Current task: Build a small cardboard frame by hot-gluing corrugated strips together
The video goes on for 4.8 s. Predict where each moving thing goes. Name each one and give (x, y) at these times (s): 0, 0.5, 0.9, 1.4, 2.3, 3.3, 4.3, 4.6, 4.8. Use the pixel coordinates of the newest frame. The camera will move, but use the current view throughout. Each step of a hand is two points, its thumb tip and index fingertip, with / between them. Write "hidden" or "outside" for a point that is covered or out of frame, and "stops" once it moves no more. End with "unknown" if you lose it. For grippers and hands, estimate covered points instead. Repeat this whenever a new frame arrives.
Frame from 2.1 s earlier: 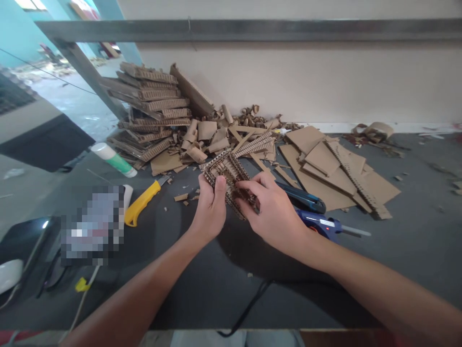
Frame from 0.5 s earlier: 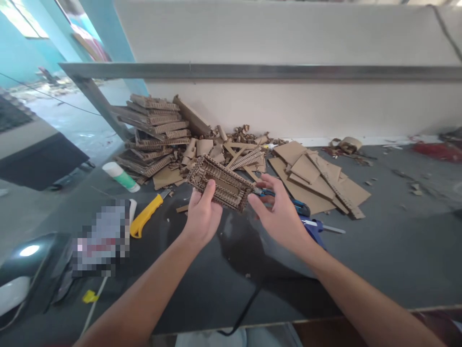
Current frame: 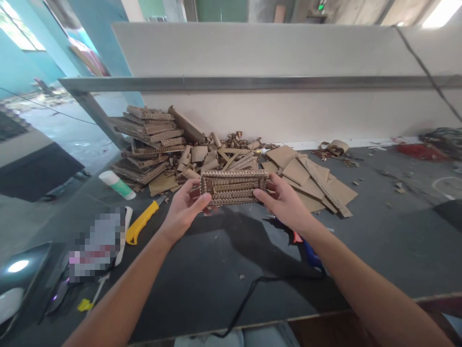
rectangular corrugated cardboard frame: (234, 187) (229, 220) (227, 226) (237, 223) (239, 216) (215, 208) (214, 222) (212, 229) (212, 229)
blue hot glue gun: (306, 243) (306, 243) (306, 243) (306, 243) (306, 243) (298, 226) (228, 198) (225, 199) (223, 200)
left hand: (213, 198)/(213, 187) (224, 230)/(235, 214) (229, 222)/(242, 214) (238, 234)/(240, 199) (244, 240)/(236, 195) (198, 190)/(224, 190) (214, 200)/(231, 217) stops
right hand: (255, 190)/(251, 178) (246, 207)/(238, 190) (239, 215)/(242, 192) (241, 216)/(244, 200) (242, 216)/(245, 216) (295, 237)/(309, 244) (240, 206)/(246, 187) (238, 204)/(241, 196) (236, 204)/(238, 196)

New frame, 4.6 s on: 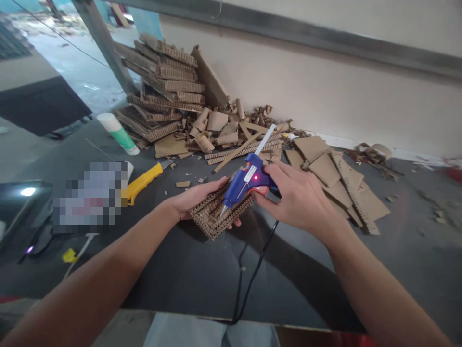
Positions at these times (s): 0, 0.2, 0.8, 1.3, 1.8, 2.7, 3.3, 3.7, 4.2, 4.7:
rectangular corrugated cardboard frame: (219, 209) (220, 208) (217, 209) (217, 208) (217, 209) (220, 208) (223, 204) (224, 204) (224, 197) (240, 206)
blue hot glue gun: (248, 179) (246, 179) (240, 185) (240, 186) (241, 186) (251, 178) (263, 169) (268, 165) (278, 158) (296, 155)
left hand: (226, 179)/(246, 202) (226, 177)/(247, 202) (227, 180)/(246, 201) (227, 179)/(244, 207) (229, 180)/(247, 206) (227, 179)/(246, 206) (227, 179)/(244, 205) (227, 180)/(244, 204) (221, 171)/(245, 195) (241, 190)/(236, 186)
right hand: (258, 189)/(264, 180) (255, 188)/(260, 179) (251, 191)/(253, 184) (253, 190)/(253, 185) (255, 188)/(256, 184) (266, 181)/(266, 177) (278, 173)/(278, 168) (282, 170)/(283, 165) (281, 172)/(288, 159) (291, 173)/(299, 177)

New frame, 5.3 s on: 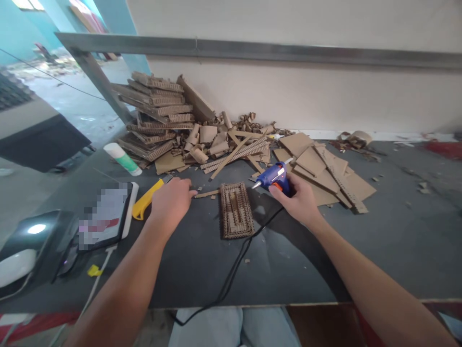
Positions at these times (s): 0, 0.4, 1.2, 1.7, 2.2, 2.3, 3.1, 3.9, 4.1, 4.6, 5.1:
blue hot glue gun: (275, 176) (272, 179) (271, 209) (261, 215) (261, 215) (261, 215) (261, 215) (269, 207) (269, 206) (256, 173) (251, 174)
left hand: (196, 188)/(192, 190) (193, 184)/(193, 187) (226, 188)/(229, 190) (231, 194)/(231, 190) (231, 195)/(233, 192) (231, 195)/(233, 193) (230, 199)/(234, 198) (223, 188)/(225, 190) (223, 191)/(225, 194) (227, 196)/(227, 197) (227, 195)/(228, 195)
right hand: (270, 187)/(274, 183) (270, 190)/(279, 192) (258, 196)/(256, 192) (239, 189)/(240, 194) (239, 192)/(236, 195) (239, 193)/(236, 196) (237, 187)/(241, 192) (279, 216)/(291, 211) (281, 214)/(289, 210) (261, 180)/(264, 170) (258, 182)/(261, 174)

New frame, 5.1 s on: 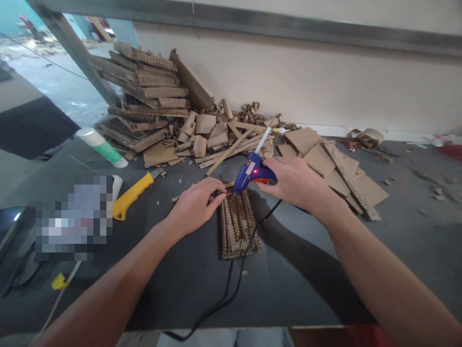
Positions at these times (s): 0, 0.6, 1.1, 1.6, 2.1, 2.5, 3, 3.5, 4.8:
blue hot glue gun: (253, 173) (251, 174) (250, 176) (249, 177) (254, 173) (285, 189) (303, 211) (311, 238) (311, 238)
right hand: (260, 182)/(263, 172) (261, 184)/(263, 175) (260, 185)/(262, 177) (262, 183)/(264, 181) (262, 182)/(266, 172) (288, 196)/(291, 201) (307, 218)/(332, 212) (283, 218)/(283, 219) (242, 196)/(234, 200)

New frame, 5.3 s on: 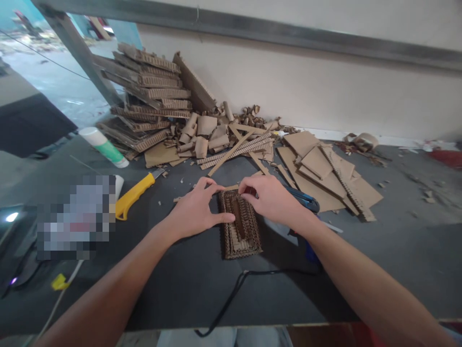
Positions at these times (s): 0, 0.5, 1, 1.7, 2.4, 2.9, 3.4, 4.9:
rectangular corrugated cardboard frame: (240, 225) (239, 219) (237, 204) (233, 208) (230, 200) (228, 195) (228, 191) (228, 190)
left hand: (235, 215)/(225, 192) (236, 207)/(226, 185) (233, 195)/(223, 172) (232, 196)/(224, 173) (229, 190)/(218, 169) (230, 191)/(214, 171) (230, 190)/(212, 171) (230, 193)/(212, 175)
right hand: (246, 194)/(242, 198) (248, 188)/(245, 192) (244, 190)/(239, 194) (244, 186)/(237, 193) (242, 184)/(238, 188) (240, 186)/(238, 192) (241, 183)/(237, 189) (242, 185)/(234, 191)

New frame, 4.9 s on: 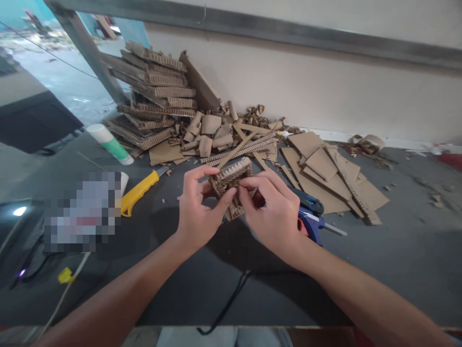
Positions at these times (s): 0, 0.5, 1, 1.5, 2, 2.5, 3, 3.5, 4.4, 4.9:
rectangular corrugated cardboard frame: (232, 189) (232, 190) (233, 189) (233, 189) (233, 191) (234, 193) (237, 208) (237, 214) (231, 213) (233, 214)
left hand: (235, 193)/(217, 174) (234, 192)/(216, 174) (236, 191)/(218, 173) (236, 192)/(218, 173) (233, 191)/(218, 171) (233, 192)/(218, 173) (231, 180)/(223, 170) (236, 184)/(230, 176) (230, 184)/(227, 174) (229, 181)/(226, 173)
right hand: (247, 184)/(239, 190) (243, 190)/(235, 188) (246, 188)/(240, 193) (246, 187)/(240, 192) (244, 185)/(241, 191) (244, 185)/(243, 186) (244, 185)/(236, 185) (252, 191)/(245, 199) (242, 191)/(238, 195) (256, 182)/(249, 185)

